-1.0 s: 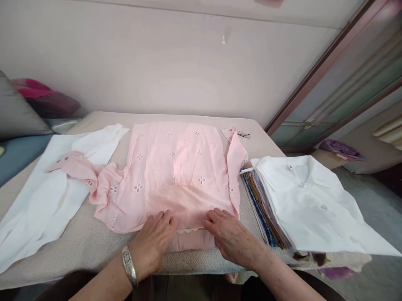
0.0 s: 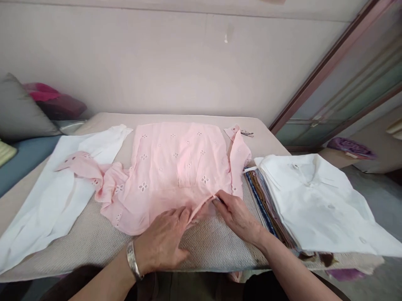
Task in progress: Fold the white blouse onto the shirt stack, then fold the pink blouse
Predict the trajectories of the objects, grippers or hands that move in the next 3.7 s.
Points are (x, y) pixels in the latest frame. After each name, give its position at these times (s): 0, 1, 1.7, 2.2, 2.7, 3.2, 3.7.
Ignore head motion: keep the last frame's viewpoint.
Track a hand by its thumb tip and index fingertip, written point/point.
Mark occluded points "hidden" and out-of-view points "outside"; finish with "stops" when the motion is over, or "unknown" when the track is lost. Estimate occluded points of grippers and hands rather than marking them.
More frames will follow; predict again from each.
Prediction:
pink eyelet blouse: (180, 177) (180, 185) stops
left hand: (190, 241)/(191, 216) (179, 230)/(179, 227) (176, 201)/(178, 193) (145, 161)/(139, 155) (157, 149)/(152, 143) (156, 146)/(149, 142) (159, 146)/(156, 142)

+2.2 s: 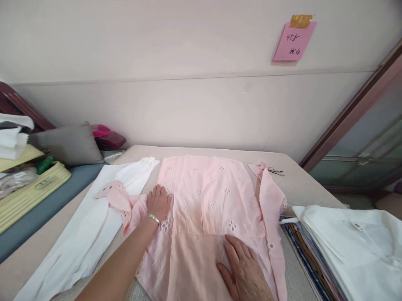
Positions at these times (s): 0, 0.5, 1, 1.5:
left hand: (170, 195)/(165, 188) (182, 183)/(177, 176) (181, 179)/(174, 174) (183, 180)/(180, 174)

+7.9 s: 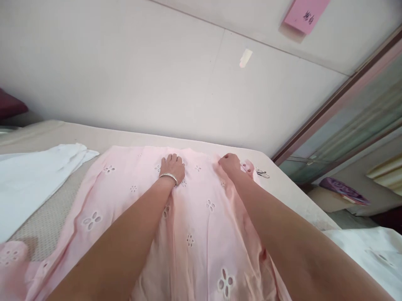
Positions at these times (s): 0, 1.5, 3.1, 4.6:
pink eyelet blouse: (182, 234) (181, 236) (183, 238) outside
left hand: (183, 164)/(181, 161) (183, 163)/(181, 160) (182, 163)/(180, 158) outside

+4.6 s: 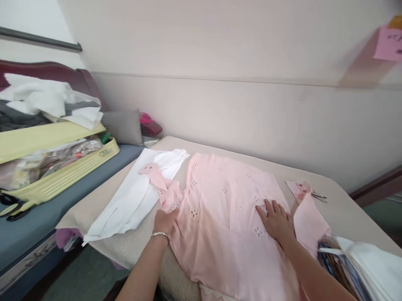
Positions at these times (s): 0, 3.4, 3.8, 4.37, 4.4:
pink eyelet blouse: (229, 217) (234, 223) (236, 224) (247, 230) (247, 229)
left hand: (176, 210)/(172, 215) (231, 271)/(233, 253) (195, 263)/(190, 236) (192, 258)/(194, 248) (192, 259)/(195, 249)
right hand: (261, 209)/(263, 202) (237, 161)/(239, 165) unknown

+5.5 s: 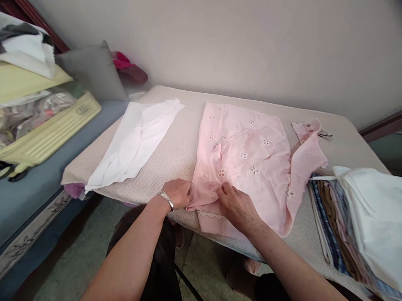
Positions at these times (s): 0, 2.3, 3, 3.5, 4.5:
pink eyelet blouse: (244, 166) (243, 161) (237, 158) (231, 153) (235, 154)
left hand: (188, 196)/(185, 195) (232, 188)/(223, 167) (211, 179)/(213, 174) (203, 181)/(203, 168) (204, 191)/(211, 174)
right hand: (226, 197)/(221, 196) (312, 77)/(322, 78) (261, 80)/(264, 78) unknown

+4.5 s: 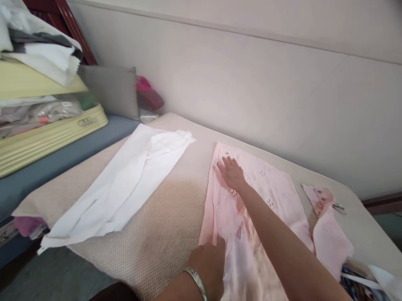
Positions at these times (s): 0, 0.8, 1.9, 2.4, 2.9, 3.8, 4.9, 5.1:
pink eyelet blouse: (254, 222) (262, 228) (255, 246) (256, 246) (256, 237) (254, 242) (251, 247) (250, 246)
left hand: (214, 277)/(222, 242) (241, 266)/(226, 236) (187, 216)/(188, 214) (186, 216)/(188, 215) (189, 213)/(188, 209) stops
right hand: (219, 165)/(222, 159) (221, 193)/(225, 181) outside/(195, 292) outside/(193, 283) (195, 208)/(204, 189) outside outside (224, 282)/(228, 275)

